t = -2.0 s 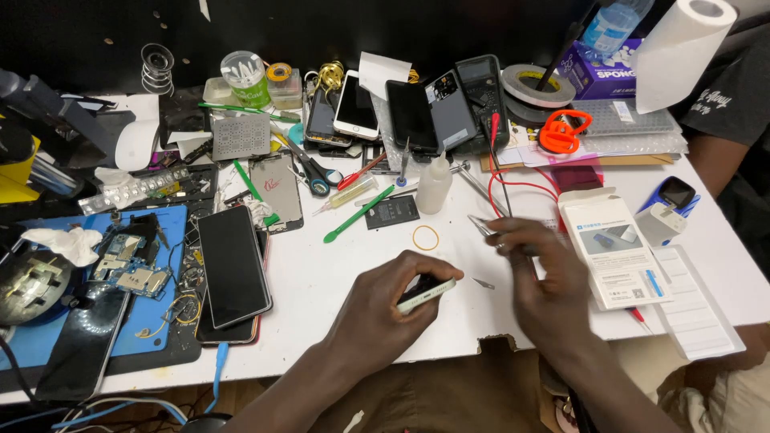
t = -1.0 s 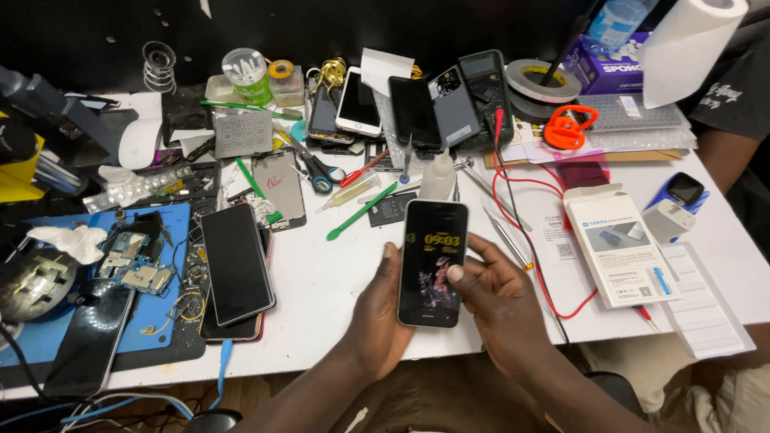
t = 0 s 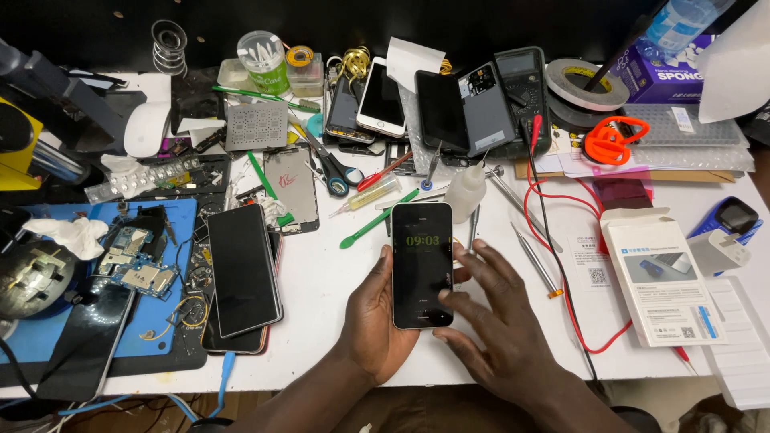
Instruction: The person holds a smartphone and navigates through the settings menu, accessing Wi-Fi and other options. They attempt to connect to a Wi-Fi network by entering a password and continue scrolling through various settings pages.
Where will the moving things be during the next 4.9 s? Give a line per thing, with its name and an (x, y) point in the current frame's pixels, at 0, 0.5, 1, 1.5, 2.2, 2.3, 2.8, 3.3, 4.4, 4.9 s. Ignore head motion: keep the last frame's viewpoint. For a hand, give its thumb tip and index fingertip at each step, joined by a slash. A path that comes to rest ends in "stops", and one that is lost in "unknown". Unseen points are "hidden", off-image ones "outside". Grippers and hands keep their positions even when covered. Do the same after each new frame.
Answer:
smartphone with pale edges: (422, 265) (419, 269) (419, 271) (425, 275) (423, 275) (424, 275) (423, 276) (421, 287) (418, 280) (419, 281)
left hand: (385, 246)/(443, 235) (382, 251)/(438, 237) (383, 254)/(443, 240) (387, 257)/(446, 243) (387, 255)/(449, 246) (387, 254)/(449, 246) (388, 257)/(448, 247) (384, 260)/(449, 260) (381, 255)/(436, 238) (384, 256)/(436, 240)
right hand: (441, 332)/(443, 297) (441, 342)/(437, 331) (454, 330)/(449, 307) (451, 329)/(453, 295) (441, 356)/(429, 339) (444, 356)/(433, 342) (434, 370)/(429, 336) (457, 340)/(454, 303) (438, 357)/(433, 333) (436, 344)/(437, 302)

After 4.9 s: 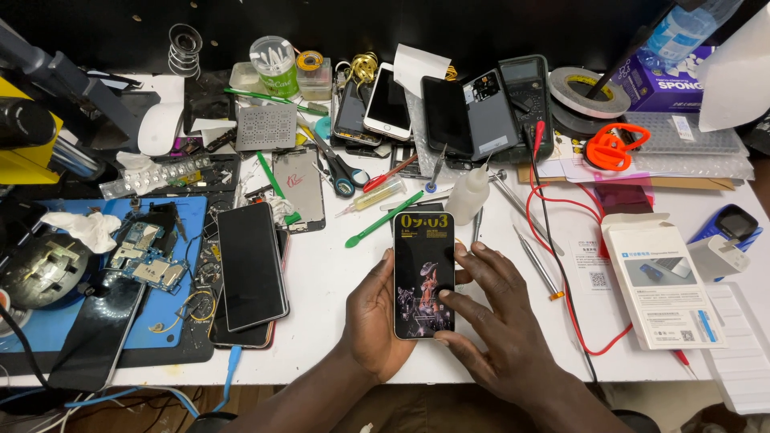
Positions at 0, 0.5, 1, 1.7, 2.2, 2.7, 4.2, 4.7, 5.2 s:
right hand: (439, 335)/(442, 295) (444, 328)/(448, 293) (445, 328)/(448, 293) (440, 340)/(442, 295) (444, 325)/(452, 299) (431, 341)/(436, 310) (440, 330)/(454, 288) (425, 347)/(426, 295) (444, 328)/(453, 279)

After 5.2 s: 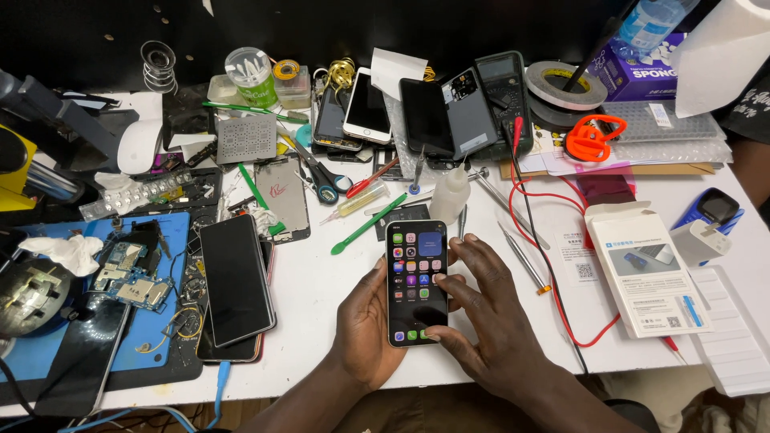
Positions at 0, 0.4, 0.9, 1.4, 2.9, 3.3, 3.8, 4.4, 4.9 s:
right hand: (430, 331)/(436, 281) (436, 332)/(441, 288) (450, 315)/(449, 283) (448, 317)/(446, 284) (425, 366)/(415, 327) (429, 335)/(428, 286) (436, 330)/(436, 278) (427, 351)/(424, 321) (425, 348)/(423, 311)

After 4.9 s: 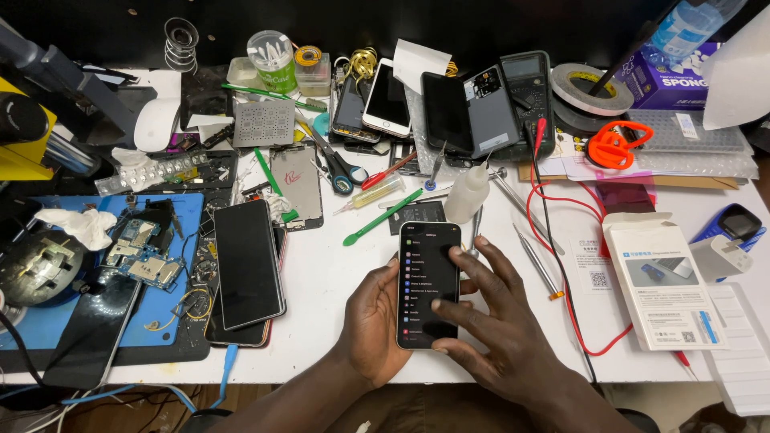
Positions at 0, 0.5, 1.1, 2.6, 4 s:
right hand: (436, 347)/(435, 310) (443, 338)/(443, 304) (441, 341)/(445, 306) (450, 338)/(452, 314) (453, 353)/(456, 327)

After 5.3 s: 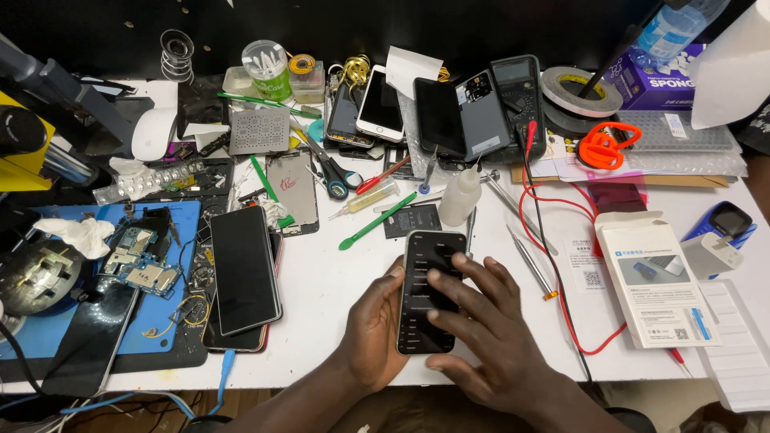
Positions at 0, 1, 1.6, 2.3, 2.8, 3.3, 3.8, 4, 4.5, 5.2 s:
left hand: (400, 272)/(435, 257) (404, 271)/(443, 254) (397, 267)/(437, 254) (395, 264)/(448, 248) (392, 262)/(446, 246) (411, 274)/(450, 252) (395, 265)/(431, 253) (394, 263)/(448, 249) stops
right hand: (430, 363)/(431, 317) (452, 332)/(456, 312) (454, 329)/(453, 314) (448, 353)/(449, 345) (436, 342)/(447, 324) (422, 369)/(423, 297) (443, 347)/(446, 322) (448, 346)/(450, 332) (448, 345)/(453, 336) (451, 337)/(455, 336)

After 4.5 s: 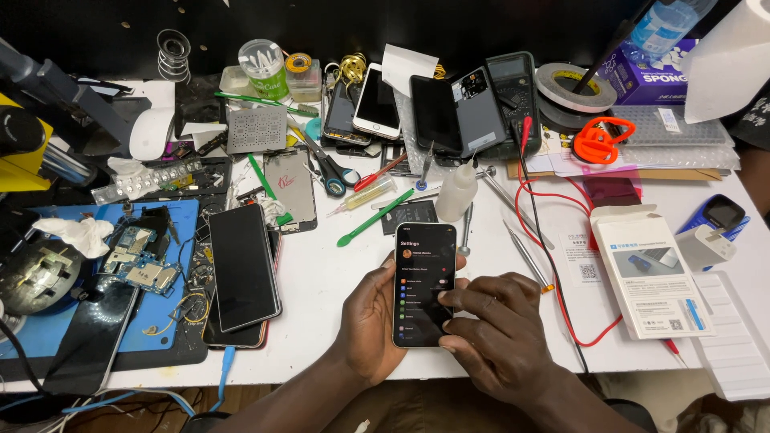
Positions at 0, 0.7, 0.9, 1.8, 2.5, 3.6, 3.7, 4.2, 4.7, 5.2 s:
smartphone with pale edges: (425, 285) (424, 285) (424, 283) (425, 285) (425, 285) (423, 284) (424, 285) (423, 284) (438, 287) (448, 279)
left hand: (393, 260)/(445, 245) (392, 261)/(441, 242) (392, 259)/(444, 242) (393, 258)/(443, 243) (393, 262)/(442, 244) (392, 261)/(443, 244) (392, 261)/(440, 243) (392, 261)/(440, 239) (413, 270)/(453, 247) (439, 330)/(455, 251)
right hand: (446, 338)/(450, 329) (449, 331)/(452, 329) (454, 328)/(456, 329) (451, 324)/(453, 318) (446, 341)/(448, 332) (440, 357)/(446, 345) (440, 357)/(445, 345) (470, 322)/(462, 314) (453, 307)/(437, 287) (453, 318)/(448, 272)

